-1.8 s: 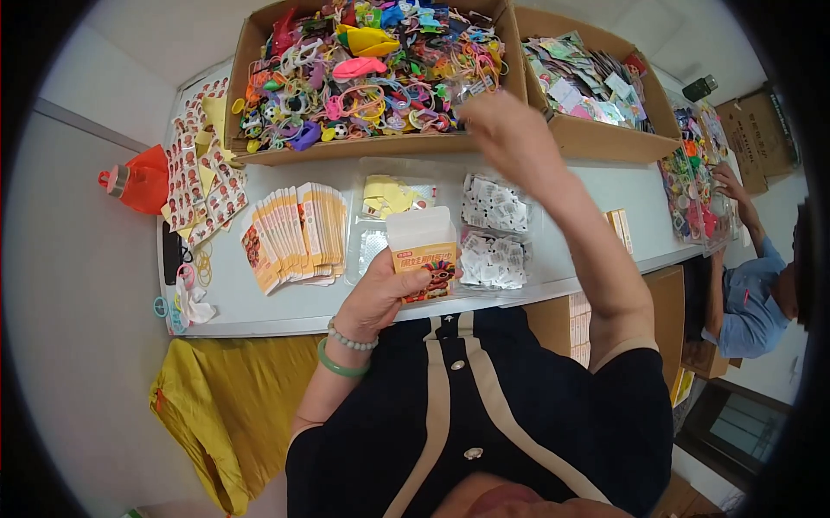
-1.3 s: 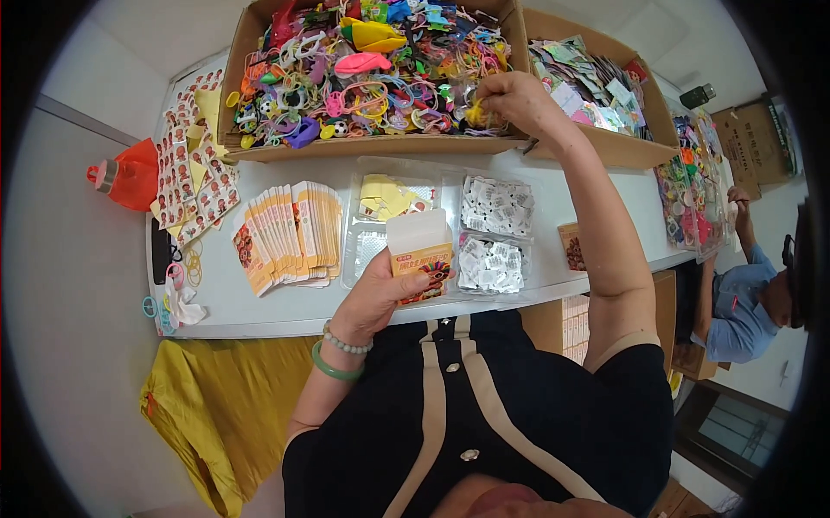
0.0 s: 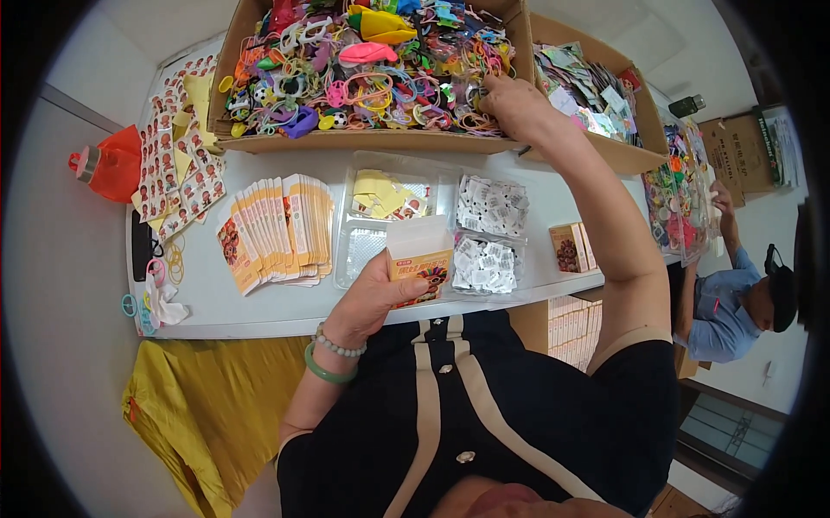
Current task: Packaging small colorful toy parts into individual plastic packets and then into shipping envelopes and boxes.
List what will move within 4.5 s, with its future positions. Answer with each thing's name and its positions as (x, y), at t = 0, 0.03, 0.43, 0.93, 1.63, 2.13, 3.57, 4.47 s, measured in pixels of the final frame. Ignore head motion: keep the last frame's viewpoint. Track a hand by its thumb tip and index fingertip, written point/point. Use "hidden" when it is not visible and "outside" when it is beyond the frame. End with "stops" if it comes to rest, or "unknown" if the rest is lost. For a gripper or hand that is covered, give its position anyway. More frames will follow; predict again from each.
small orange printed carton: (420, 268) (420, 268) (423, 269) (426, 273) (435, 289) (438, 272) (453, 272) (449, 286)
yellow plastic toy: (481, 100) (481, 100) (504, 95) hidden hidden hidden hidden hidden
small white sachet: hidden hidden hidden hidden hidden hidden (519, 256) (469, 278)
left hand: (427, 283)/(431, 246) (427, 284)/(432, 247) (433, 282)/(437, 244) (445, 293)/(444, 257) (454, 320)/(457, 273) (451, 298)/(444, 258) (466, 298)/(462, 256) (466, 312)/(467, 274)
right hand: (504, 112)/(493, 107) (502, 110)/(492, 105) (506, 97)/(505, 91) (450, 270)/(433, 260) (464, 294)/(460, 277) (493, 266)/(490, 258) (521, 254)/(526, 241) (478, 269)/(479, 263)

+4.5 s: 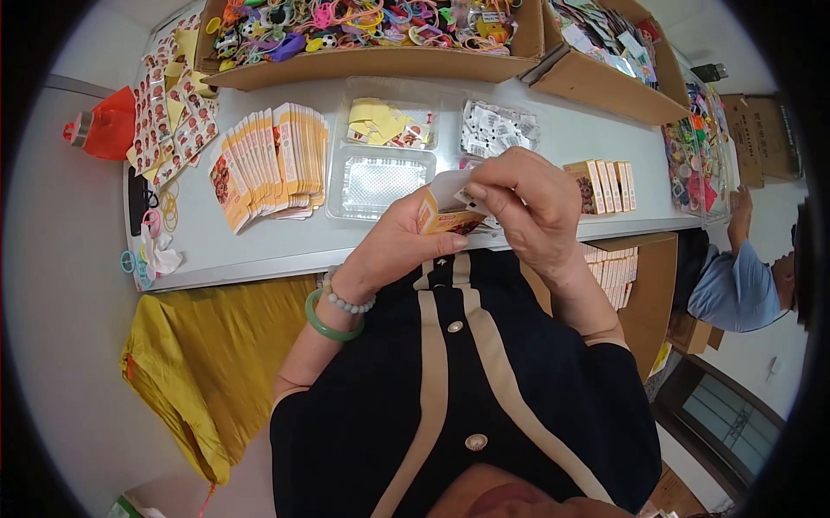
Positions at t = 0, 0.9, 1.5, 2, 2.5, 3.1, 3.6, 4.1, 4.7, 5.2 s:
small orange printed carton: (449, 211) (429, 200) (424, 225) (367, 222) (380, 228) (401, 221) (449, 251) (450, 274) (444, 285) (444, 281)
small white sachet: (469, 198) (449, 176) hidden hidden hidden hidden hidden hidden hidden hidden
small silvery sachet: hidden (491, 168) (430, 224) hidden hidden hidden hidden hidden hidden hidden
left hand: (468, 240)/(470, 200) (443, 225)/(448, 181) (443, 247)/(449, 200) (378, 235)/(375, 201) (392, 248)/(397, 209) (435, 234)/(433, 188) (454, 277)/(461, 239) (436, 262)/(444, 242) (434, 263)/(440, 258) (433, 261)/(434, 250)
right hand: (479, 188)/(481, 181) (510, 195)/(510, 176) (452, 226)/(438, 204) (383, 126)/(385, 115) (413, 106)/(411, 100) (449, 229)/(415, 214) (497, 232)/(463, 224) (468, 253)/(466, 251) (458, 268)/(445, 254) (453, 267)/(451, 255)

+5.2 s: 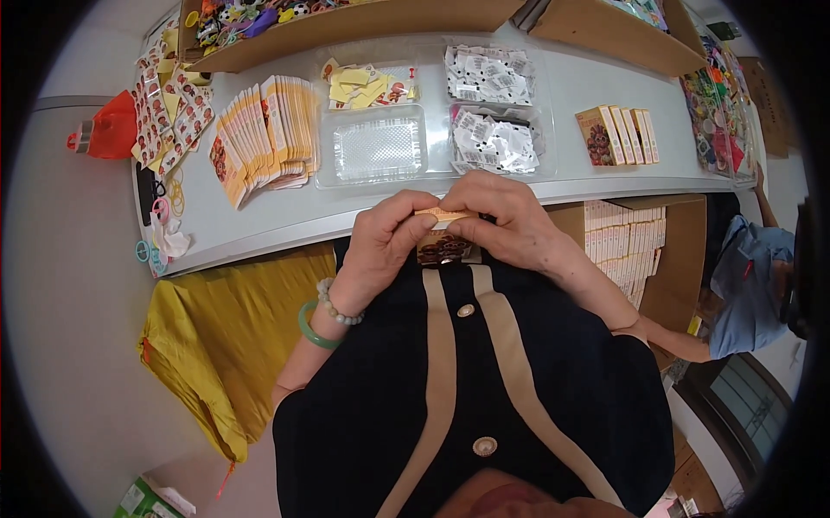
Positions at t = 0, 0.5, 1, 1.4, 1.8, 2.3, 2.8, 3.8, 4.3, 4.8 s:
left hand: (433, 218)/(435, 207) (427, 213)/(434, 202) (420, 234)/(429, 207) (431, 235)/(430, 191) (433, 233)/(426, 179) (436, 238)/(432, 179) (438, 232)/(431, 168) (442, 235)/(434, 168) (449, 230)/(441, 162) (448, 229)/(434, 161)
right hand: (455, 224)/(452, 211) (455, 214)/(446, 206) (463, 235)/(446, 213) (462, 230)/(446, 205) (456, 223)/(442, 199) (456, 218)/(426, 209) (455, 219)/(423, 211) (463, 211)/(436, 193) (471, 216)/(441, 212) (464, 223)/(435, 213)

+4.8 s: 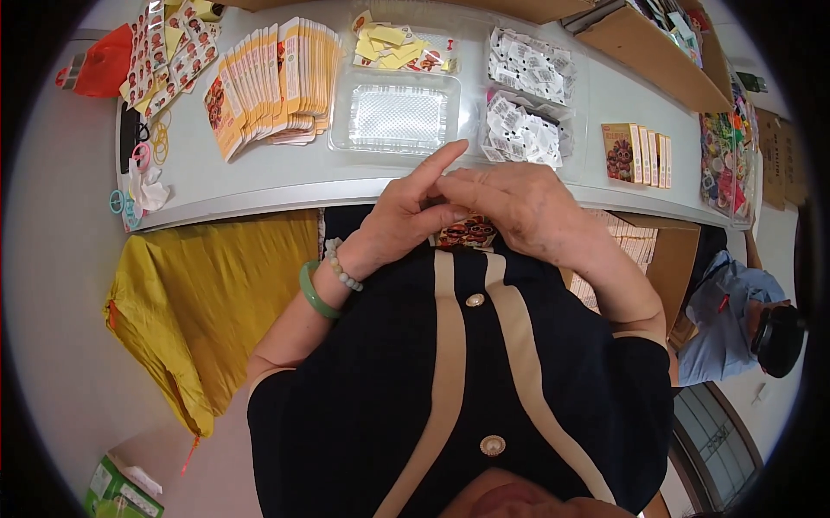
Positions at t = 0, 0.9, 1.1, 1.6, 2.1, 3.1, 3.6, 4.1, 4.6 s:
small orange printed carton: (463, 229) (463, 222) (458, 182) (615, 130) (612, 140) (593, 133) (594, 135) (601, 140) (600, 139)
stack of orange cartons: (654, 157) (654, 157) (654, 157) (654, 157) (634, 141) (633, 126) (656, 158) (599, 304) (575, 305)
small orange printed carton: (621, 153) (621, 153) (621, 153) (621, 153) (621, 153) (612, 133) (605, 136) (613, 141) (612, 139)
left hand: (463, 216)/(459, 141) (441, 204)/(450, 179) (419, 164)/(424, 133) (442, 165)/(448, 149) (603, 139)/(579, 126) (608, 121)/(594, 90) (605, 123)/(598, 92) (616, 129)/(601, 96) (614, 126)/(600, 91)
right hand: (483, 212)/(457, 197) (483, 205)/(479, 178) (489, 206)/(499, 150) (608, 157)/(633, 137) (625, 149)/(658, 145) (620, 150)/(640, 128) (641, 169)/(675, 171) (595, 311)/(612, 304) (564, 313)/(591, 306)

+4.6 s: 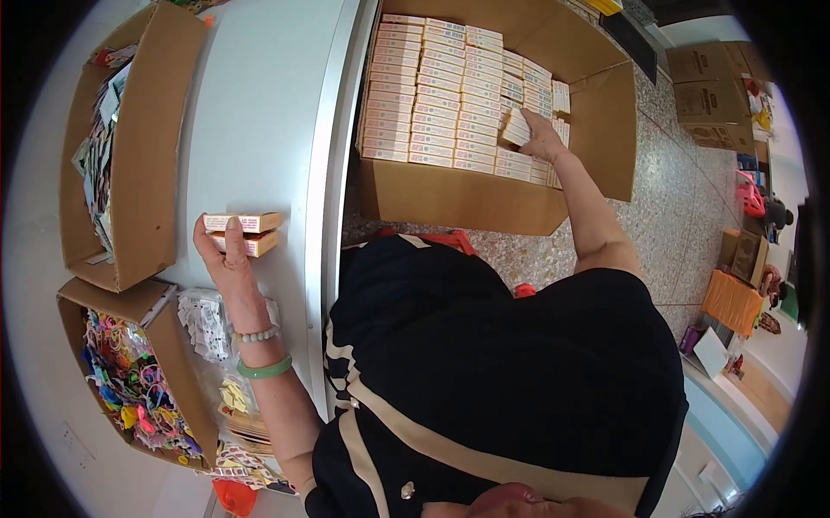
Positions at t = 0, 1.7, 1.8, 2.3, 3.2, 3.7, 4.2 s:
stack of orange cartons: (517, 127) (510, 108) (507, 108) (514, 102) hidden hidden hidden
small orange printed carton: hidden hidden hidden hidden (269, 460) (273, 441) (247, 423)
left hand: (229, 218)/(208, 213) (260, 330)/(248, 315) (265, 330)/(252, 315) (272, 326)/(267, 316) (260, 436)/(255, 450) (271, 442)/(272, 452) (279, 415)/(236, 449)
right hand: (524, 145)/(522, 105) (508, 112)/(504, 96) (504, 112)/(499, 96) (521, 102)/(526, 93) (275, 134)/(254, 133) (228, 312)/(219, 329) (250, 421)/(246, 412)

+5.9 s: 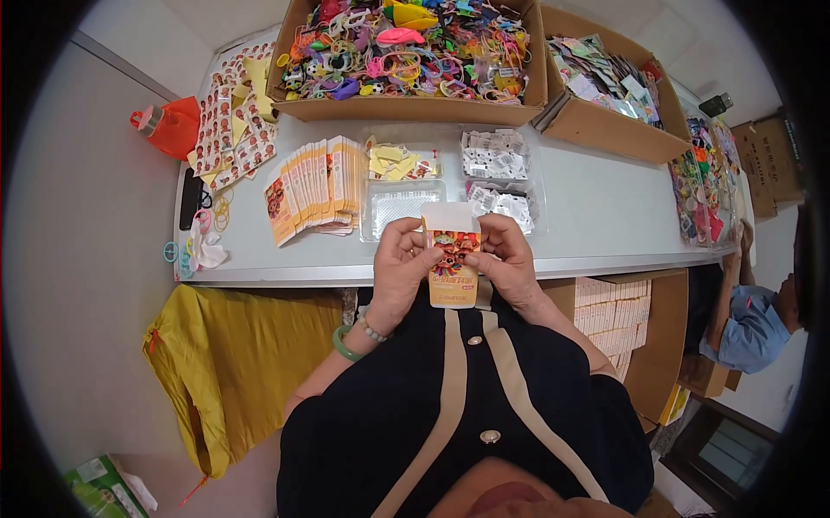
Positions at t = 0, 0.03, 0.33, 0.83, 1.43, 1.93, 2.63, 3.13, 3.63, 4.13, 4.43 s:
small orange printed carton: (451, 256) (451, 258) (461, 271) (449, 260) (485, 271) (478, 275) (459, 268) (491, 251) (479, 171) (468, 173) (486, 181)
shiny card packet: hidden hidden hidden hidden hidden hidden hidden hidden hidden (596, 89) (572, 131)
left hand: (440, 252)/(435, 231) (439, 253)/(431, 230) (437, 256)/(437, 241) (427, 227)/(420, 205) (475, 256)/(476, 229) (467, 255)/(475, 241) (449, 235)/(452, 230) (482, 195)/(488, 202) (488, 183)/(490, 168) (483, 194)/(482, 170) (494, 205)/(493, 176)
right hand: (470, 256)/(475, 226) (469, 256)/(473, 227) (466, 258)/(473, 247) (469, 245)/(463, 225) (497, 244)/(492, 239) (502, 260)/(491, 246) (480, 253)/(473, 235) (515, 235)/(510, 207) (573, 89)/(572, 86) (603, 88)/(604, 82) (588, 137)/(592, 117)

